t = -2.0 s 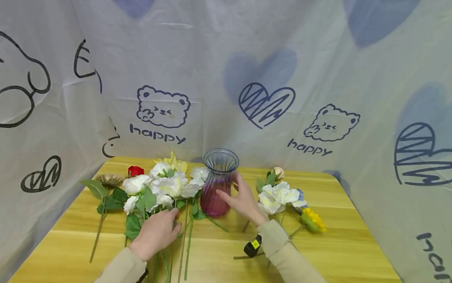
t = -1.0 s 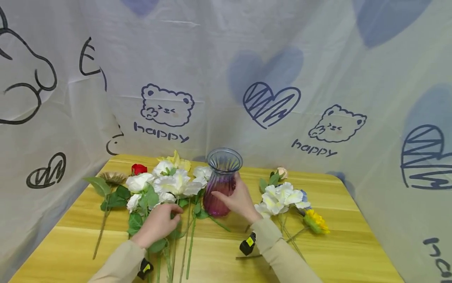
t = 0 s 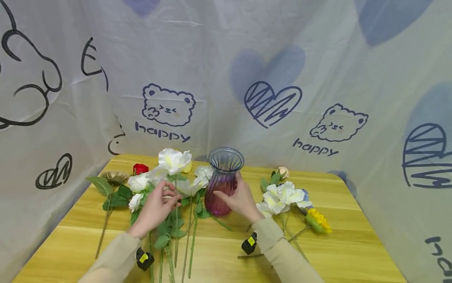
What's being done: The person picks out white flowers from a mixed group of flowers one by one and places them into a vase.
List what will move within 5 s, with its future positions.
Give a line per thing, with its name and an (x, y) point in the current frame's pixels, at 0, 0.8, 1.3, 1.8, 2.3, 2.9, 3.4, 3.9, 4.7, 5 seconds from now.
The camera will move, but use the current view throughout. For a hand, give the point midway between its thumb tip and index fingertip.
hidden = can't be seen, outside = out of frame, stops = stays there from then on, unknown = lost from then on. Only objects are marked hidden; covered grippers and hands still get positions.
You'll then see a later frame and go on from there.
white iris flower: (174, 164) (184, 109) (199, 59) (224, 82) (241, 119) (250, 152) stops
left hand: (179, 191) (191, 139) (207, 100) (224, 114) (232, 140) (227, 152) (216, 153) (203, 161) (196, 187) (195, 196)

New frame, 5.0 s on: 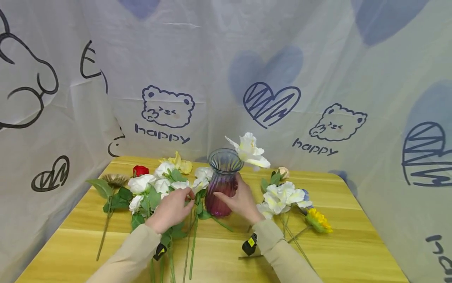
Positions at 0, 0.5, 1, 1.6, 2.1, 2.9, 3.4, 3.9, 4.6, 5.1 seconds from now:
white iris flower: (189, 187) (189, 187) (189, 187) (190, 187) (192, 179) (199, 152) (201, 133) (195, 119) (172, 70) (205, 70)
left hand: (195, 197) (195, 208) (197, 214) (194, 216) (194, 201) (192, 177) (195, 163) (199, 153) (191, 112) (216, 111)

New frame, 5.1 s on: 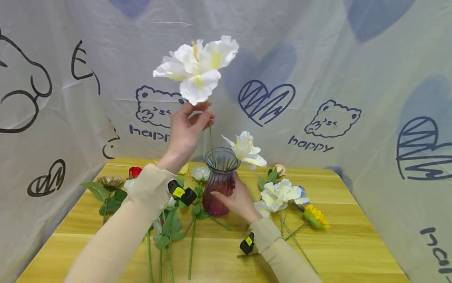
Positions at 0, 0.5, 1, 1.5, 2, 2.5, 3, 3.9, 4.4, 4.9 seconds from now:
white iris flower: (244, 150) (244, 150) (244, 150) (244, 150) (244, 150) (244, 150) (244, 150) (234, 136) (244, 135) (245, 134)
white iris flower: (198, 69) (240, 121) (245, 147) (232, 164) (233, 164) (233, 164) (233, 164) (237, 164) (248, 163) (249, 163)
blue and purple glass vase: (220, 182) (220, 182) (220, 182) (220, 182) (220, 182) (220, 182) (220, 182) (221, 189) (230, 188) (230, 187)
left hand: (211, 110) (228, 144) (228, 159) (218, 167) (205, 164) (189, 178) (199, 209) (199, 224) (201, 227) (199, 228)
right hand: (218, 179) (219, 180) (218, 180) (215, 184) (215, 181) (216, 182) (216, 183) (221, 179) (231, 178) (230, 180)

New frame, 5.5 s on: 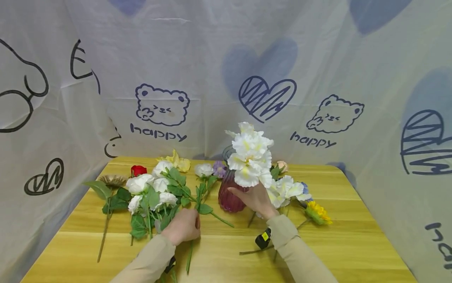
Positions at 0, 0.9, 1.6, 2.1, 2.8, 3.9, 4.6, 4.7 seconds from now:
white rose with leafy stem: (203, 171) (206, 170) (203, 159) (201, 139) (205, 107) (201, 15) (210, 37) (209, 46)
left hand: (196, 226) (210, 211) (208, 204) (208, 192) (206, 169) (212, 117) (221, 125) (222, 128)

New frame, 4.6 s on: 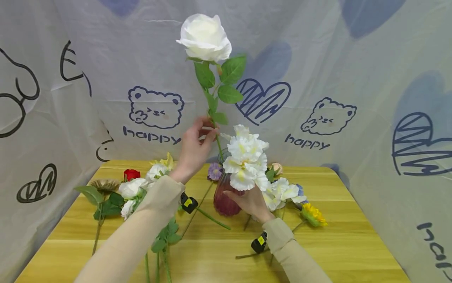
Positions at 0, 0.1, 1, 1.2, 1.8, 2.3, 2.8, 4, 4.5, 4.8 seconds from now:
white rose with leafy stem: (204, 39) (203, 49) (192, 102) (200, 99) (224, 110) (222, 121) stops
left hand: (216, 128) (217, 131) (219, 142) (221, 141) (224, 147) (216, 148) (196, 157) (149, 215) (150, 226) (152, 228)

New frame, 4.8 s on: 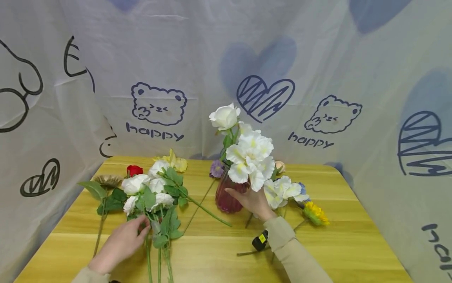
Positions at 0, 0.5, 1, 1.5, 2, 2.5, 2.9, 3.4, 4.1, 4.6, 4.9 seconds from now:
white rose with leafy stem: (135, 185) (135, 185) (133, 185) (134, 185) (134, 185) (132, 177) (127, 160) (130, 135) (152, 101) (164, 70) (134, 63)
left hand: (154, 224) (155, 221) (149, 220) (142, 224) (147, 227) (146, 223) (145, 211) (148, 191) (173, 161) (189, 138) (195, 125)

